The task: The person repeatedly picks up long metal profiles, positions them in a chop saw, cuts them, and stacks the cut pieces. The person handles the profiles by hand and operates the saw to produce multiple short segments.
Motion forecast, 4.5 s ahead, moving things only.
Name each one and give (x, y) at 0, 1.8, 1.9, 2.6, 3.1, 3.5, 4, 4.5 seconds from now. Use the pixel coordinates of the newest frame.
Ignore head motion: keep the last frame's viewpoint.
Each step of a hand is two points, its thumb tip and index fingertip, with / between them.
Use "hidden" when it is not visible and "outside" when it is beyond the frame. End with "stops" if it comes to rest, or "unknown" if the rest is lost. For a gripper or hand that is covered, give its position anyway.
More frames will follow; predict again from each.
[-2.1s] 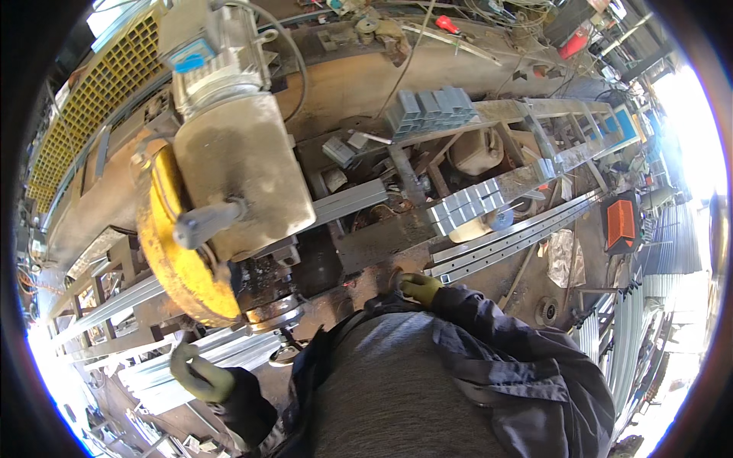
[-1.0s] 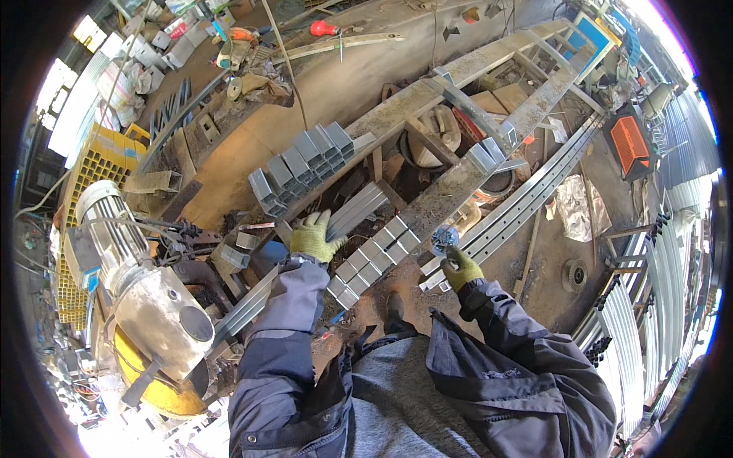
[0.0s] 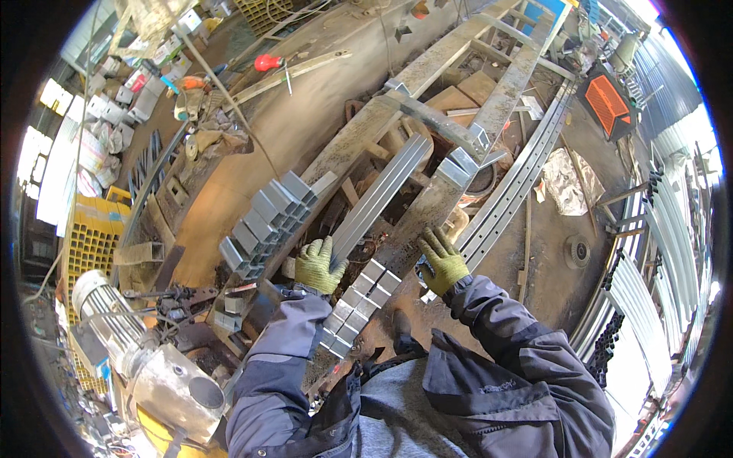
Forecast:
bundle of long steel square tubes: (336, 250) (264, 347) (212, 401) stops
left hand: (344, 263)/(327, 236) (294, 347)/(271, 329) (293, 370)/(271, 356) (313, 449)/(300, 448) (317, 440)/(310, 438) stops
right hand: (426, 266)/(421, 240) (432, 252)/(426, 223) (433, 250)/(426, 222) (325, 377)/(302, 367) (331, 372)/(312, 357) (335, 356)/(314, 342) (337, 352)/(314, 339) (335, 363)/(313, 347)

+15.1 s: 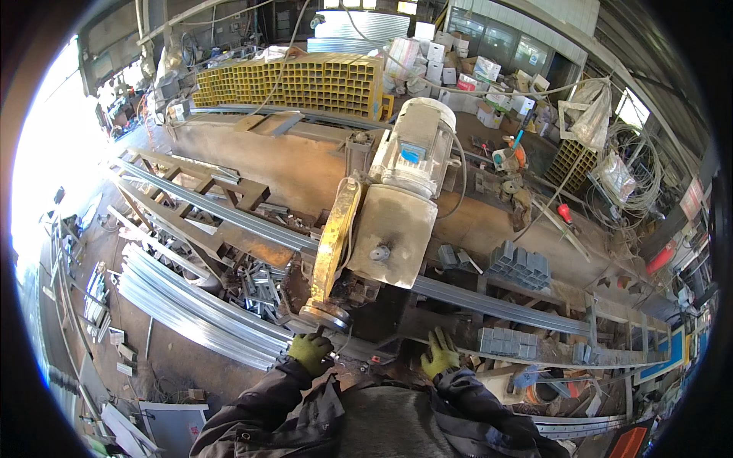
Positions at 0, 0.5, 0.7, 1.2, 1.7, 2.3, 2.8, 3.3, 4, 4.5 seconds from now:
bundle of shorter steel square tubes: hidden hidden hidden hidden hidden (464, 303) (464, 303) (483, 316) (532, 324) (566, 413)
left hand: (332, 363)/(332, 349) (331, 363)/(331, 348) (332, 363)/(331, 348) (332, 362)/(331, 348) (332, 363)/(332, 347) (304, 330)/(286, 321) (358, 337)/(362, 320) (443, 309)/(459, 282) (504, 308)/(511, 296) (546, 370)/(573, 355)
right hand: (424, 356)/(431, 332) (423, 356)/(432, 332) (423, 357)/(432, 332) (423, 356)/(431, 332) (424, 357)/(432, 332) (424, 357)/(432, 333) (424, 365)/(425, 349) (466, 403)/(465, 402) (487, 412)/(486, 414) (562, 408)/(567, 396)

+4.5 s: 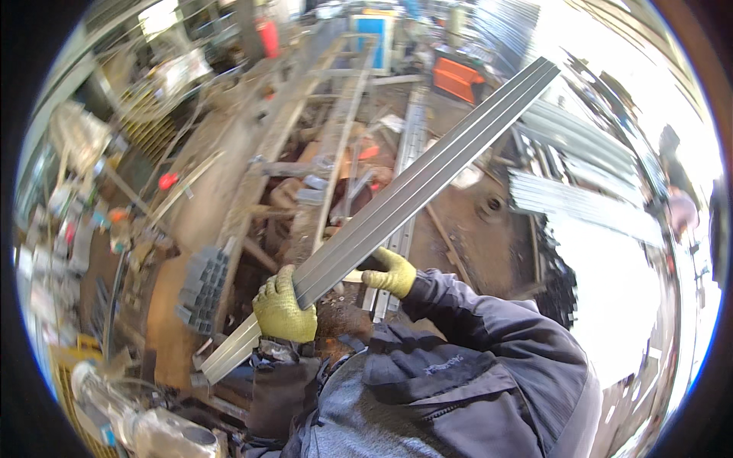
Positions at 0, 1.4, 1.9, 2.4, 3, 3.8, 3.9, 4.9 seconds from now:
bundle of long steel square tubes: outside outside outside outside outside hidden outside (187, 443)
bundle of shorter steel square tubes: (384, 215) (550, 353) (575, 354) hidden hidden hidden hidden hidden
left hand: (308, 301)/(291, 266) (508, 383)/(514, 354) (562, 367)/(566, 342) (394, 457)/(385, 454) outside outside outside (259, 428)/(235, 423)
right hand: (366, 278)/(355, 245) (573, 347)/(563, 346) (582, 351)/(584, 357) (568, 303)/(572, 291) (375, 409)/(362, 398) (338, 423)/(327, 410) (338, 423)/(327, 410) (338, 344)/(335, 333)

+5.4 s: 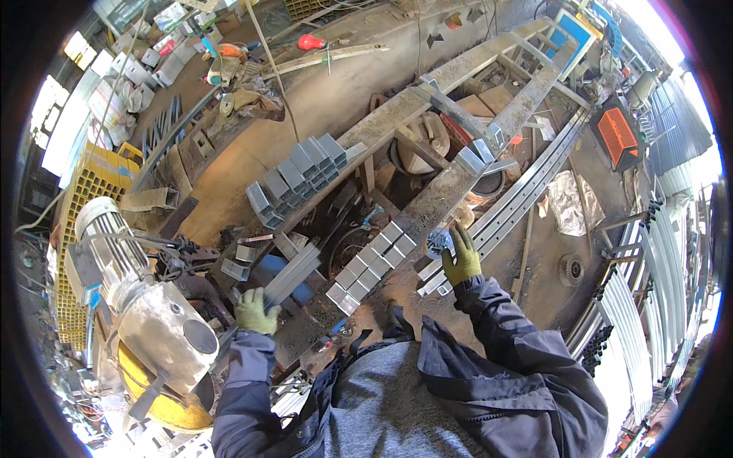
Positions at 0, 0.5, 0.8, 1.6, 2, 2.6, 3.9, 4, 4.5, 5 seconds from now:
bundle of long steel square tubes: (266, 300) (318, 246) (319, 244) (362, 206) (348, 222) (317, 249) (222, 352) stops
left hand: (278, 309)/(260, 288) (342, 251)/(330, 215) (332, 260)/(326, 227) (370, 220)/(365, 186) (354, 213)/(347, 207) (326, 263)/(312, 227) (308, 405)/(302, 406) (309, 405)/(304, 404) (316, 399)/(310, 396) (315, 397)/(308, 394)
right hand: (448, 251)/(453, 227) (444, 244)/(444, 217) (444, 244)/(443, 220) (445, 245)/(443, 222) (445, 245)/(442, 221) (444, 245)/(444, 218) (337, 342)/(320, 325) stops

